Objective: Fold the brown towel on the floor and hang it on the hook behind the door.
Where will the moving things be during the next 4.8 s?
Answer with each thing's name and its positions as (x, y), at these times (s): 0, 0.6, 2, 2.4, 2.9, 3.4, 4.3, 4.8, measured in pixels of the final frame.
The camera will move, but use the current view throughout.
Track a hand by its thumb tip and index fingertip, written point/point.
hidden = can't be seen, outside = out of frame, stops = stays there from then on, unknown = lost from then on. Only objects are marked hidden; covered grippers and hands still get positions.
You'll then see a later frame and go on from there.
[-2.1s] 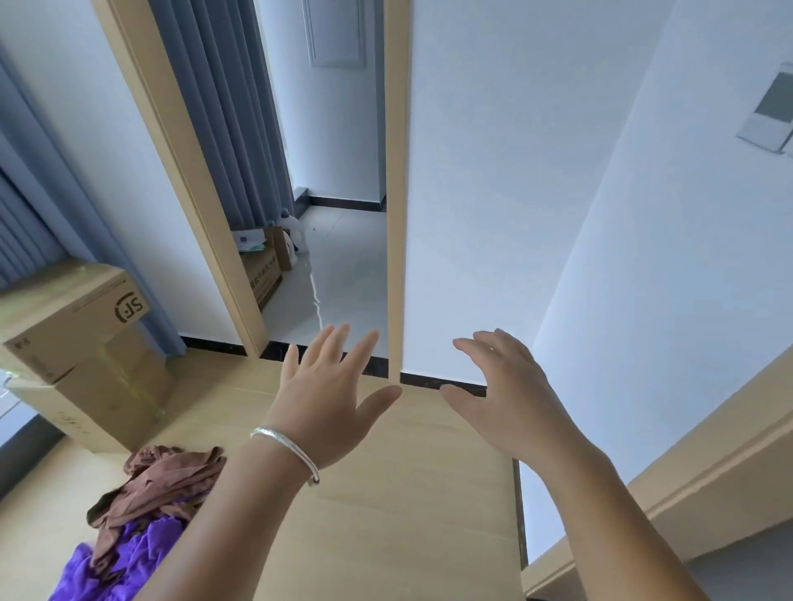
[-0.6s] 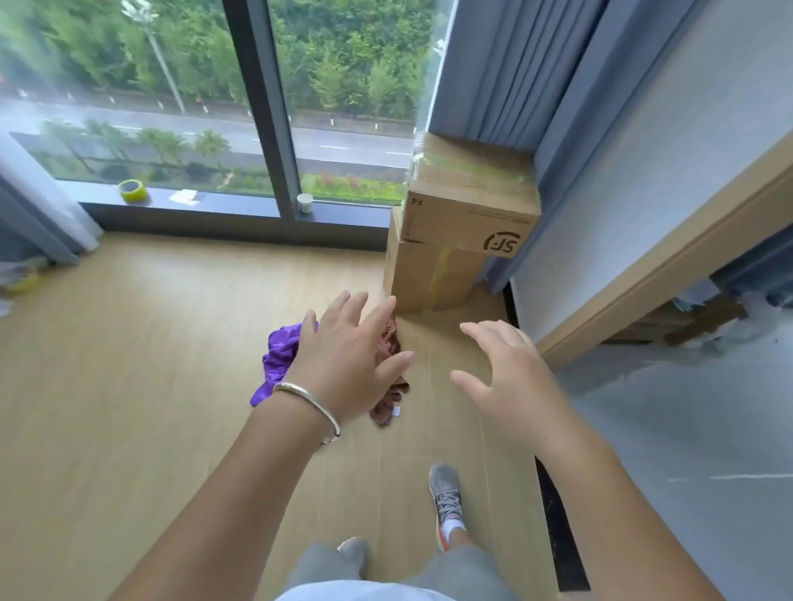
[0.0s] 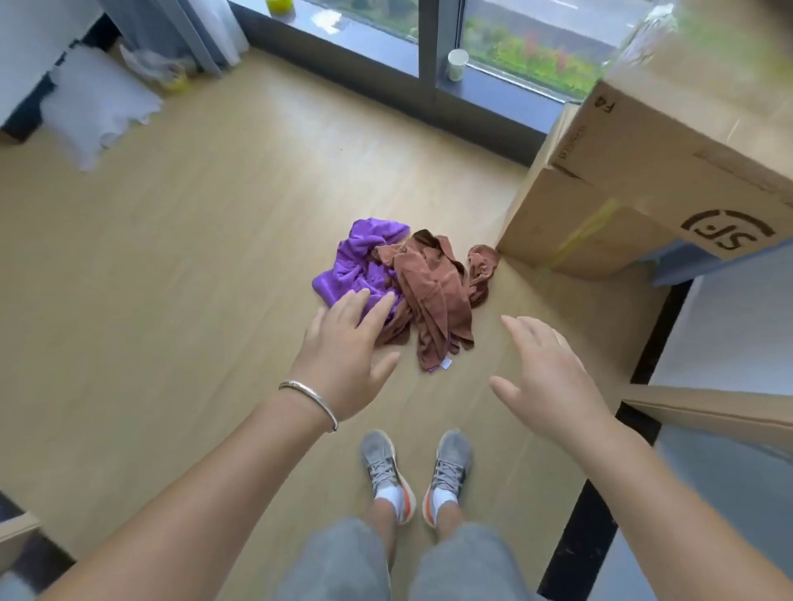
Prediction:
brown towel: (432, 295) (432, 295) (402, 284) (307, 293) (229, 411) (214, 481) outside (115, 433)
left hand: (399, 348)/(388, 286) (411, 323)/(420, 297) (377, 299)/(377, 279) (247, 314)/(248, 320) (158, 485)/(163, 473) (149, 573)/(159, 556) outside (77, 538)/(91, 519)
right hand: (492, 374)/(505, 312) (445, 348)/(456, 326) (424, 275)/(415, 269) (339, 271)/(341, 269) (270, 363)/(271, 364) (231, 417)/(235, 424) outside (173, 393)/(177, 397)

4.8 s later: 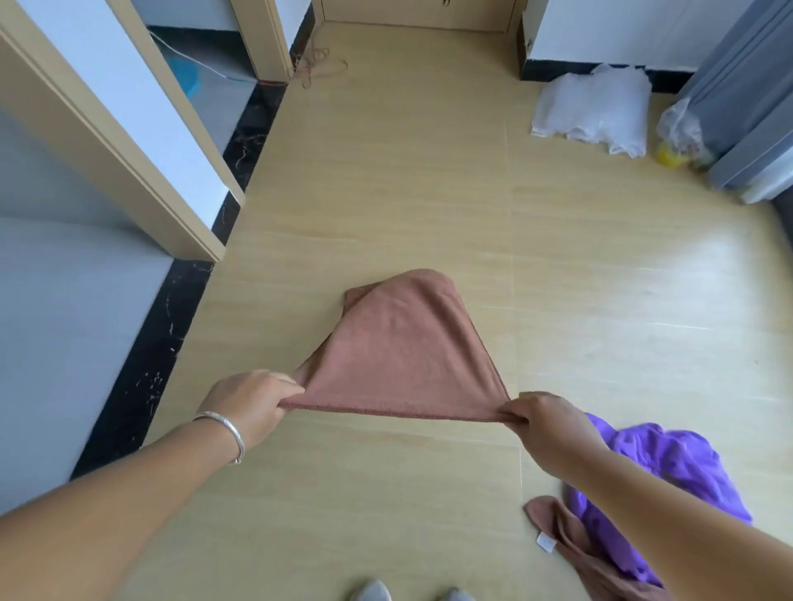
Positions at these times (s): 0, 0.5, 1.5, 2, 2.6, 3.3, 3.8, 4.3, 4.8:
brown towel: (403, 351) (397, 476) (399, 445) (399, 444) (407, 453) (453, 367) hidden hidden hidden
left hand: (284, 395)/(306, 391) (307, 567)/(315, 568) (371, 488)/(373, 454) (345, 521)/(366, 487) (323, 457)/(335, 442) (242, 320)/(250, 323) unknown
right hand: (504, 413)/(495, 416) (488, 579)/(483, 581) (441, 483)/(435, 451) (446, 517)/(441, 482) (491, 459)/(477, 441) (677, 330)/(632, 313) unknown

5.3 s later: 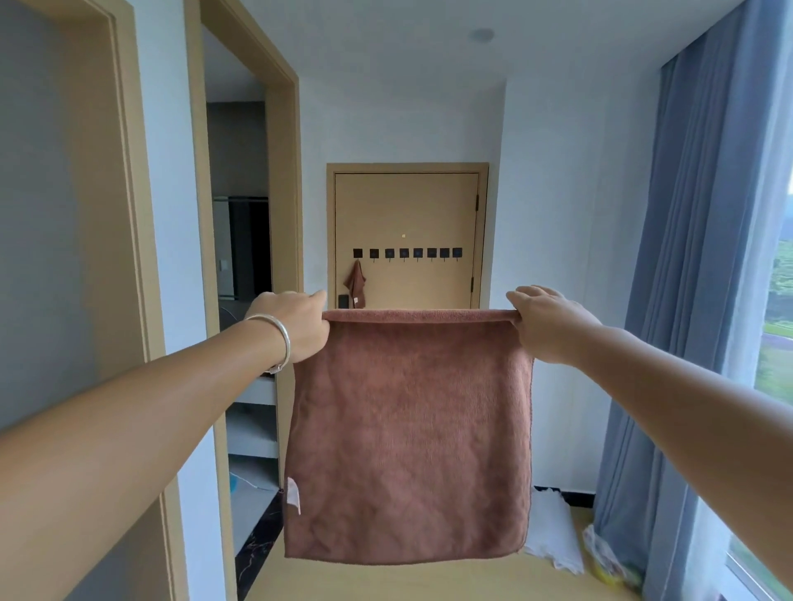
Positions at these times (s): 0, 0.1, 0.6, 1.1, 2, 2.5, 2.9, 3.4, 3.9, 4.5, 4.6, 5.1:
brown towel: (411, 436) (402, 429) (347, 365) (351, 360) (375, 318) (353, 299) (354, 302) (369, 288) (371, 289) (362, 278) stops
left hand: (318, 308)/(314, 314) (316, 308)/(318, 300) (290, 297)/(296, 286) (299, 298)/(303, 296) (337, 281)/(337, 285) (321, 272)/(322, 275) (325, 278)/(325, 281) (341, 266)/(341, 268) (347, 267)/(349, 269) (347, 264)/(354, 263) (349, 265)/(353, 264) (363, 265)/(360, 264)
right hand: (523, 315)/(509, 304) (507, 313)/(494, 301) (434, 300)/(429, 296) (417, 298)/(413, 300) (417, 281)/(416, 283) (391, 270)/(389, 270) (389, 278)/(387, 276) (397, 264)/(395, 267) (396, 267)/(392, 265) (389, 263)/(383, 262) (389, 264)/(383, 264) (382, 264)/(377, 259)

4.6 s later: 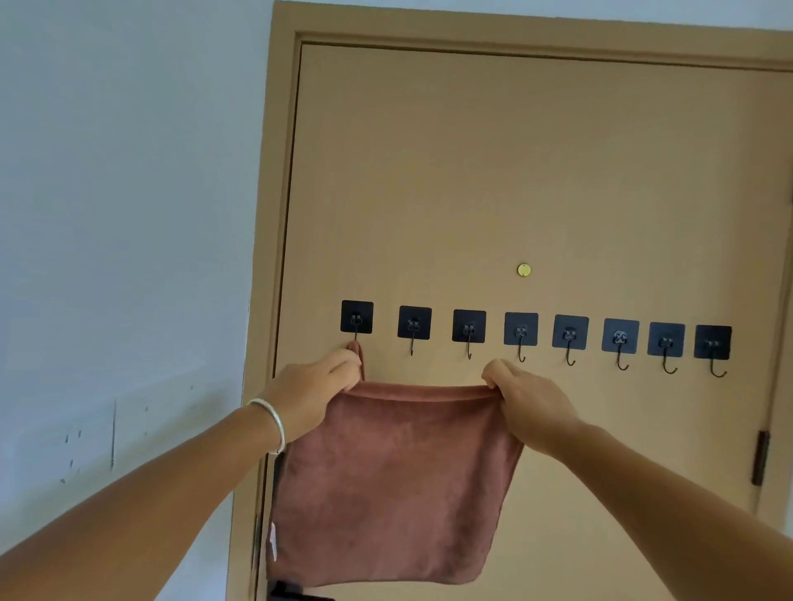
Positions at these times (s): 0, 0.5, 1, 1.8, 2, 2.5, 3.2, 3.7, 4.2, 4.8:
brown towel: (396, 483) (397, 436) (408, 417) (422, 433) (419, 441) (419, 441) hidden hidden hidden hidden
left hand: (323, 385)/(346, 387) (385, 373)/(368, 362) (375, 367)/(389, 344) (385, 394)/(382, 396) (427, 351)/(428, 350) (575, 381)/(573, 345) outside unknown
right hand: (515, 392)/(492, 389) (457, 369)/(437, 349) (447, 365)/(441, 352) (450, 407)/(440, 396) (493, 370)/(477, 362) (658, 395)/(647, 377) outside unknown

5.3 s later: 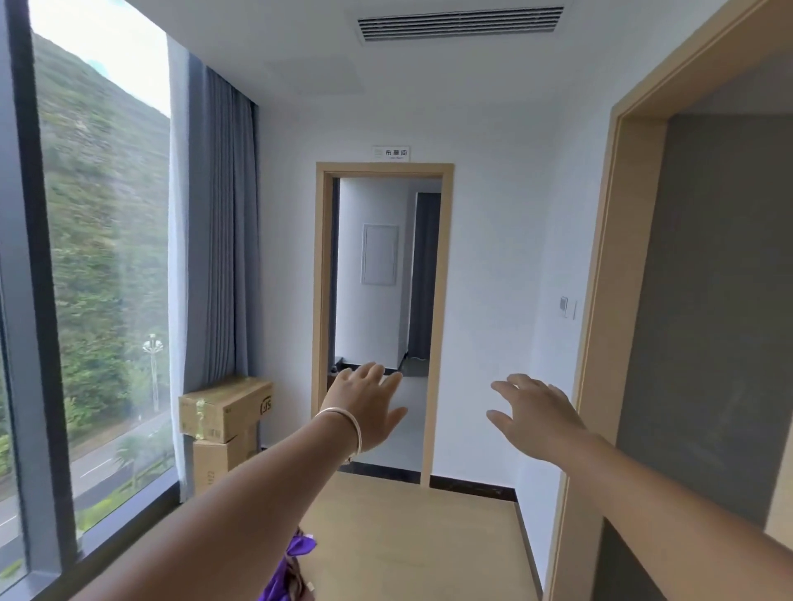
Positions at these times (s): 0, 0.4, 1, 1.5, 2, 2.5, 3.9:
left hand: (406, 404)/(398, 370) (396, 392)/(390, 366) (446, 358)/(439, 341) (475, 356)/(469, 343) (463, 332)/(459, 322) (440, 334)/(436, 322) (317, 371)/(304, 367)
right hand: (490, 406)/(494, 381) (465, 400)/(469, 380) (499, 366)/(499, 354) (519, 363)/(520, 354) (497, 335)/(498, 327) (466, 335)/(465, 329) (344, 364)/(335, 359)

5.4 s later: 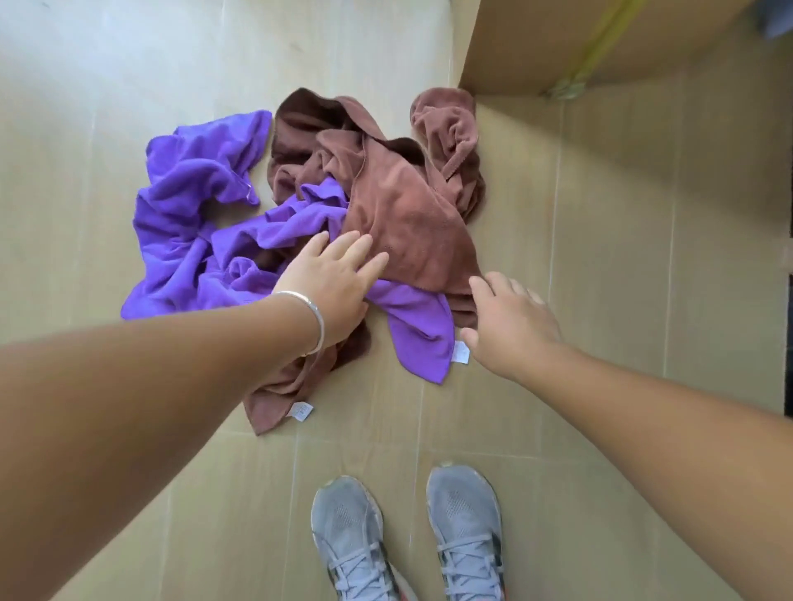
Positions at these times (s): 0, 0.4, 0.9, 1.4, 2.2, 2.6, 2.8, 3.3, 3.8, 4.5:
brown towel: (403, 217) (412, 226) (403, 220) hidden hidden hidden hidden outside outside outside
left hand: (369, 293)/(387, 241) (368, 253)/(400, 207) (329, 245)/(339, 241) outside unknown
right hand: (463, 327)/(475, 283) (476, 295)/(479, 278) (561, 243)/(545, 246) unknown

